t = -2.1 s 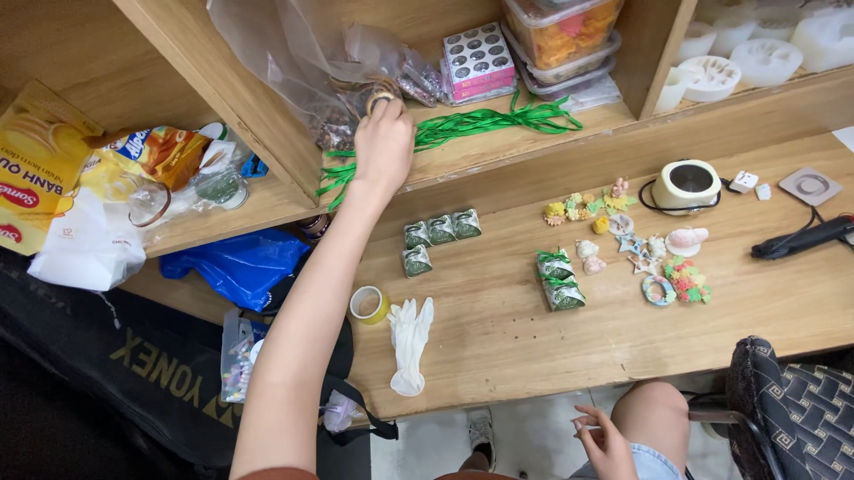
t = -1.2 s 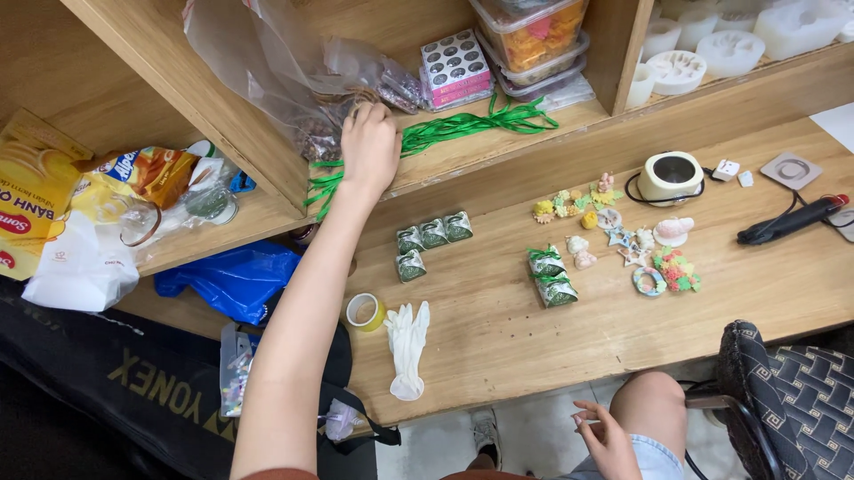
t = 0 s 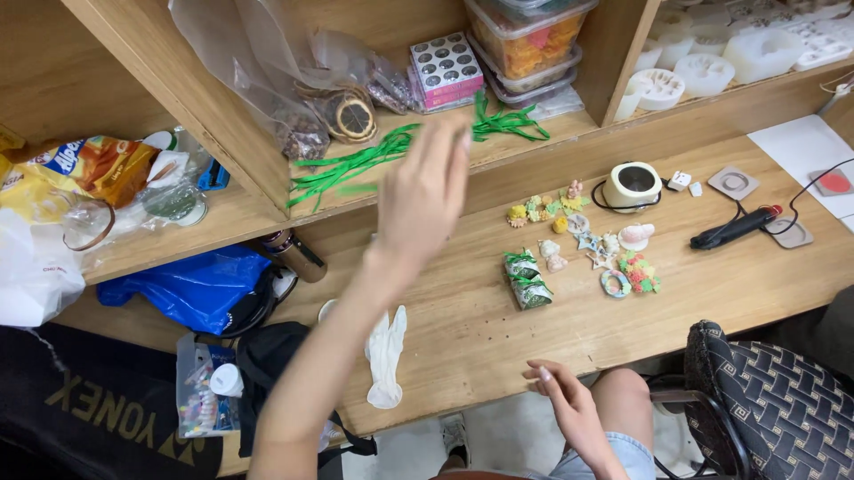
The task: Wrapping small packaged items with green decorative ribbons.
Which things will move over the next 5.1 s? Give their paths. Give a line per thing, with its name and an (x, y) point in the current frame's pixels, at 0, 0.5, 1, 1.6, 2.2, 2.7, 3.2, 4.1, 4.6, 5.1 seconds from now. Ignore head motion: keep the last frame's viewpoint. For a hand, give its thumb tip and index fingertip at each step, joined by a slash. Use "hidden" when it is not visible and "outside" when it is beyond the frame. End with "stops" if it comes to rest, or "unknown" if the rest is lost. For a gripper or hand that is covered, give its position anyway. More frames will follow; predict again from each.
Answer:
green ribbon strand: hidden (548, 343) (578, 390) (597, 413) (696, 376) (675, 385) (681, 363) (708, 366) (584, 320) (588, 337)
left hand: (464, 153)/(467, 134) (528, 403)/(532, 386) (516, 443)/(526, 429) (515, 447)/(526, 436) (517, 473)/(521, 454) (542, 449)/(543, 425) unknown
right hand: (546, 377)/(536, 364) (558, 338)/(539, 348) (602, 349)/(588, 354) (623, 363)/(600, 360) (742, 341)/(732, 341) (739, 344)/(728, 347) (733, 334)/(727, 339) (732, 356)/(728, 372) (610, 331)/(608, 329) (622, 360)/(612, 353)

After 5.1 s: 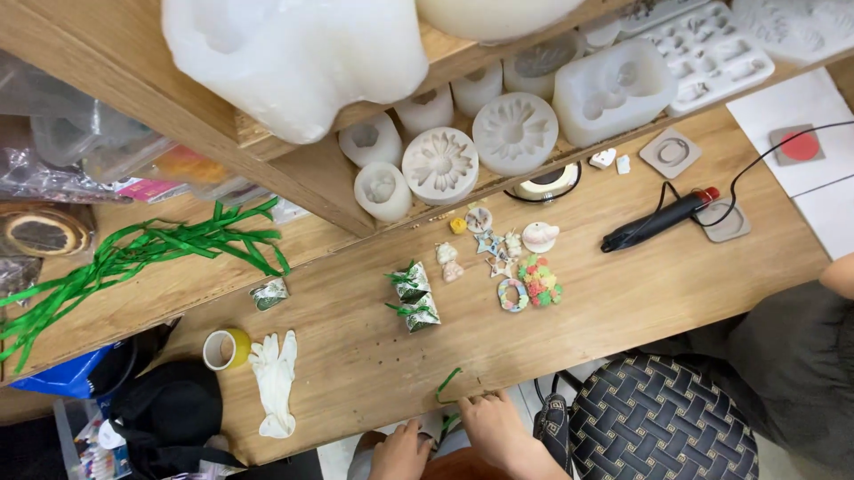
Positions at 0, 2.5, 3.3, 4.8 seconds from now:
green ribbon strand: (446, 392) (331, 458) (345, 446) hidden
small green and white gift box: (315, 232) (315, 232) (315, 232) (334, 248)
left hand: (430, 445)/(417, 425) outside outside/(328, 478) (331, 251)/(328, 251)
right hand: (473, 420)/(468, 408) (341, 453)/(352, 444) (361, 459)/(372, 453) (407, 417)/(417, 415)

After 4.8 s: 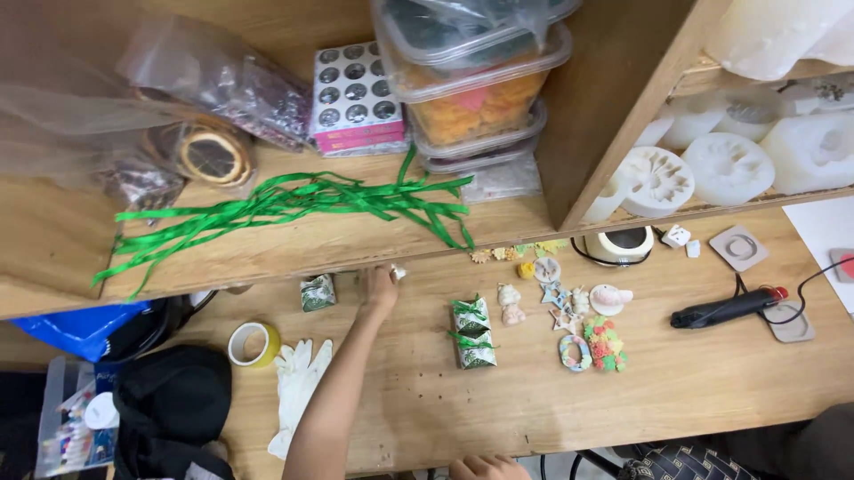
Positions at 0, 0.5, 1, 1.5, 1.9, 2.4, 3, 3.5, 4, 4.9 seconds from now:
green ribbon strand: hidden outside outside (422, 464) (433, 426) (422, 446) (398, 424) (406, 420) stops
small green and white gift box: (395, 272) (399, 463) outside outside (359, 468) (353, 466) (359, 455) (359, 457) outside outside
left hand: (394, 273)/(388, 272) (413, 419)/(414, 417) (420, 441)/(412, 439) (396, 433)/(385, 428) (388, 436)/(384, 422) (385, 439)/(383, 419) (389, 435)/(389, 412) (373, 423)/(378, 419) (342, 411)/(350, 407) (401, 421)/(400, 403)
right hand: (459, 474)/(470, 474) outside outside (434, 436)/(436, 437) (441, 415)/(441, 421) (417, 425)/(419, 433) (410, 419)/(413, 426) (430, 421)/(437, 424) (466, 429)/(459, 421) (437, 422)/(437, 401)

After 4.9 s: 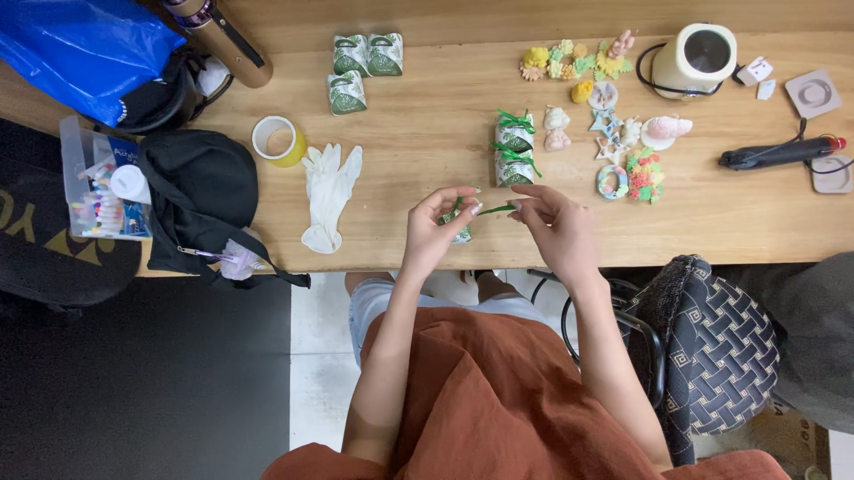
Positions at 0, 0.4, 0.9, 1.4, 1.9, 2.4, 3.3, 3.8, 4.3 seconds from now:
green ribbon strand: (480, 211) (474, 216) (494, 225) (490, 218) (476, 214) (484, 241) (471, 251) (462, 238) (459, 242)
small green and white gift box: (458, 227) (458, 227) (458, 227) (458, 227) (458, 227) (458, 227) (458, 227) (458, 227) (469, 247)
left hand: (473, 209)/(471, 192) (495, 221)/(492, 204) (486, 228)/(493, 216) (480, 218)/(481, 217) (464, 209)/(465, 209) (480, 243)/(477, 240) (437, 264)/(436, 265) (375, 246)/(352, 235) (464, 255)/(441, 246)
right hand: (519, 207)/(520, 188) (502, 210)/(516, 184) (505, 207)/(504, 208) (503, 209)/(502, 219) (499, 218)/(496, 227) (503, 216)/(481, 206) (523, 218)/(515, 221) (556, 228)/(554, 225) (521, 198)/(524, 175)

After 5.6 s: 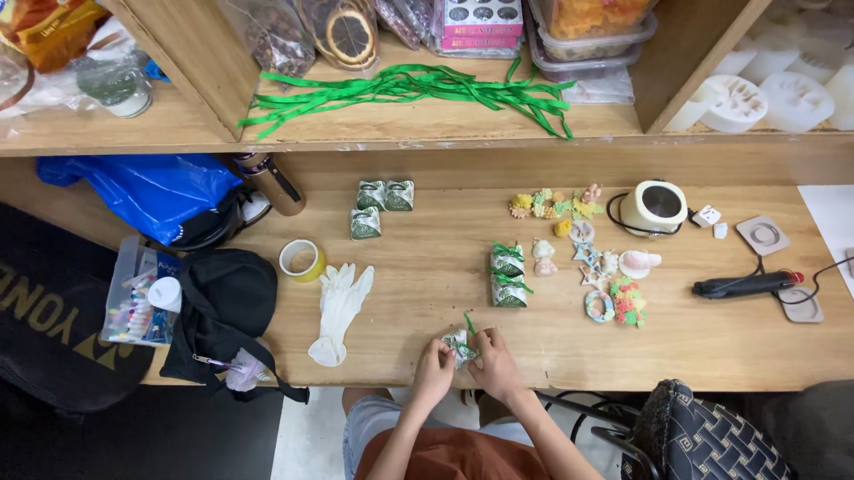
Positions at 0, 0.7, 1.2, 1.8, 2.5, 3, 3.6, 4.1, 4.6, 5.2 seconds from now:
small green and white gift box: (459, 348) (459, 348) (457, 354) (455, 360) (465, 347) (462, 342) (458, 334) (458, 338) (457, 330) (453, 339)
left hand: (453, 352)/(446, 351) (459, 344)/(452, 348) (457, 343)/(450, 348) (453, 346)/(446, 352) (443, 335)/(451, 339) (448, 341)/(449, 334) (448, 339)/(449, 330) (444, 344)/(447, 334) (445, 335)/(435, 330) (443, 336)/(449, 331)
right hand: (473, 362)/(474, 340) (466, 361)/(461, 327) (462, 363)/(465, 338) (470, 348)/(474, 352) (475, 332)/(473, 337) (468, 332)/(463, 329) (468, 336)/(467, 326) (465, 340)/(459, 325) (463, 333)/(457, 323) (464, 338)/(463, 334)

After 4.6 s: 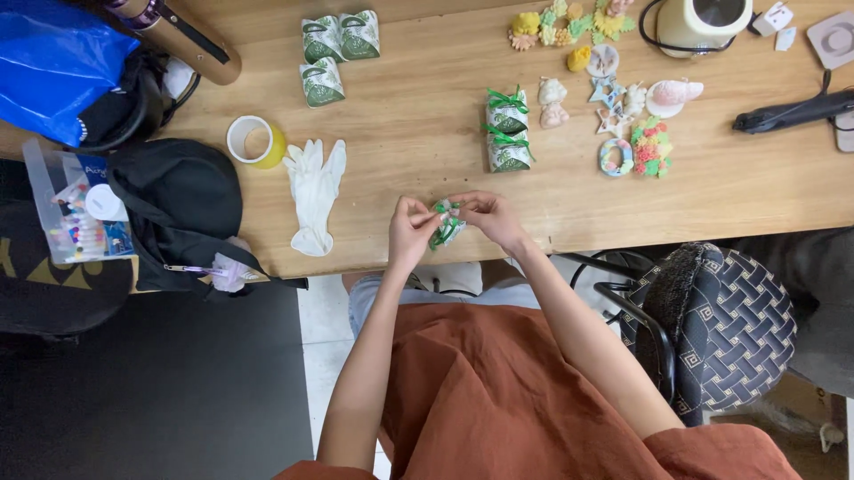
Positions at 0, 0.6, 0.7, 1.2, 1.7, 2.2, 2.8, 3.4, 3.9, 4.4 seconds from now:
small green and white gift box: (446, 225) (444, 230) (444, 229) (452, 233) (452, 229) (449, 244) (450, 242) (452, 242) (447, 229) (442, 232)
left hand: (439, 216)/(426, 211) (436, 217)/(443, 210) (437, 219)/(442, 212) (451, 227)/(452, 220) (450, 231)/(450, 222) (449, 231)/(450, 227) (450, 229)/(447, 223) (445, 224)/(444, 222) (438, 223)/(436, 218) (441, 225)/(438, 215)
right hand: (458, 213)/(451, 201) (459, 217)/(459, 213) (460, 218)/(459, 213) (455, 223)/(453, 220) (458, 215)/(456, 216) (457, 217)/(463, 220) (453, 218)/(460, 224) (458, 216)/(462, 218) (459, 218)/(466, 218) (452, 241)/(448, 201)

